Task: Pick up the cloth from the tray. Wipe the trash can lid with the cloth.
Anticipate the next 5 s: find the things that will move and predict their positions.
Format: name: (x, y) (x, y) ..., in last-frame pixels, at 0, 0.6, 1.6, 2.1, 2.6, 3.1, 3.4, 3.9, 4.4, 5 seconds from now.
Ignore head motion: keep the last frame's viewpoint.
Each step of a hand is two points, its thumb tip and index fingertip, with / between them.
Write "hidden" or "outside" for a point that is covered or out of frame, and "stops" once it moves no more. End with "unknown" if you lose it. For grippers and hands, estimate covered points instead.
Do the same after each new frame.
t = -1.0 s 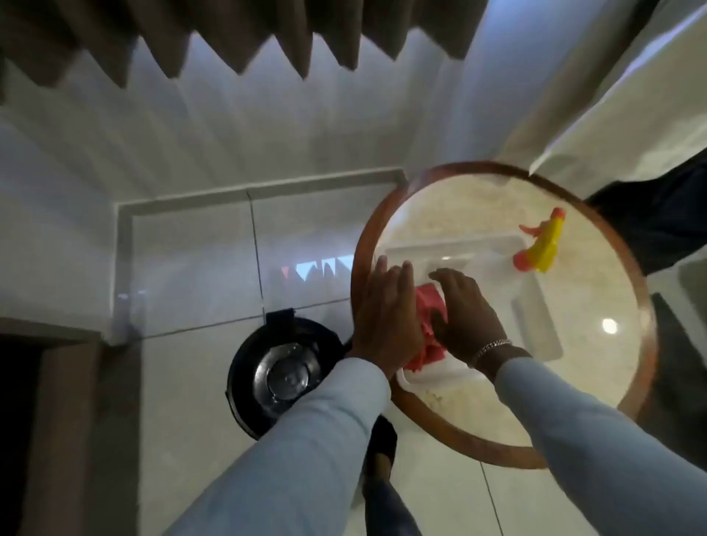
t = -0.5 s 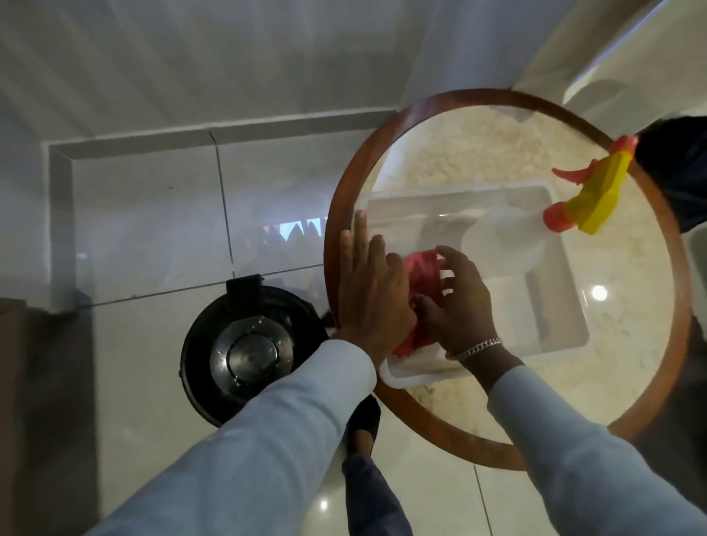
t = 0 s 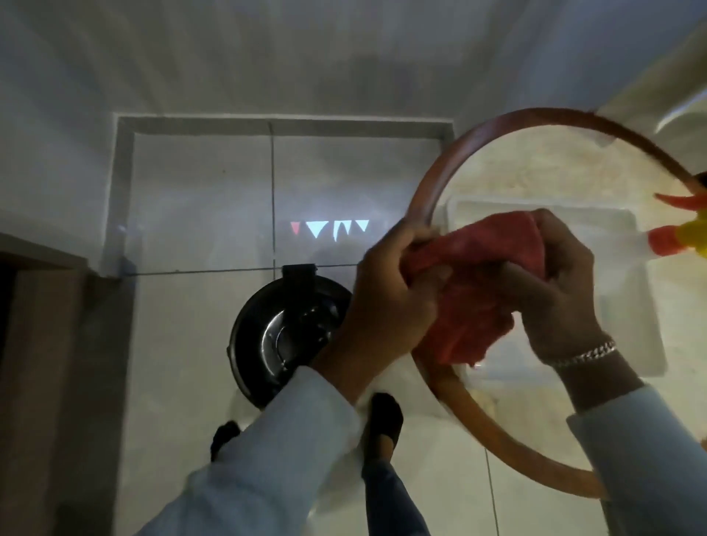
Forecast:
red cloth: (475, 282) (323, 314) (312, 348) (296, 333) (279, 337) (280, 339) (295, 334) (311, 344) (307, 337) (297, 350)
left hand: (446, 261)/(446, 246) (266, 390)/(258, 304) (261, 389)/(269, 304) (261, 390)/(266, 304) (261, 388)/(266, 303) (262, 386)/(265, 303) (260, 386)/(265, 303) (261, 389)/(267, 305) (262, 388)/(267, 305) (312, 351)/(309, 328)
right hand: (484, 257)/(489, 229) (323, 319)/(323, 305) (286, 359)/(304, 325) (278, 333)/(290, 304) (256, 340)/(274, 309) (257, 348)/(269, 319) (276, 338)/(289, 311) (293, 352)/(296, 326) (285, 340)/(299, 312) (284, 365)/(303, 321)

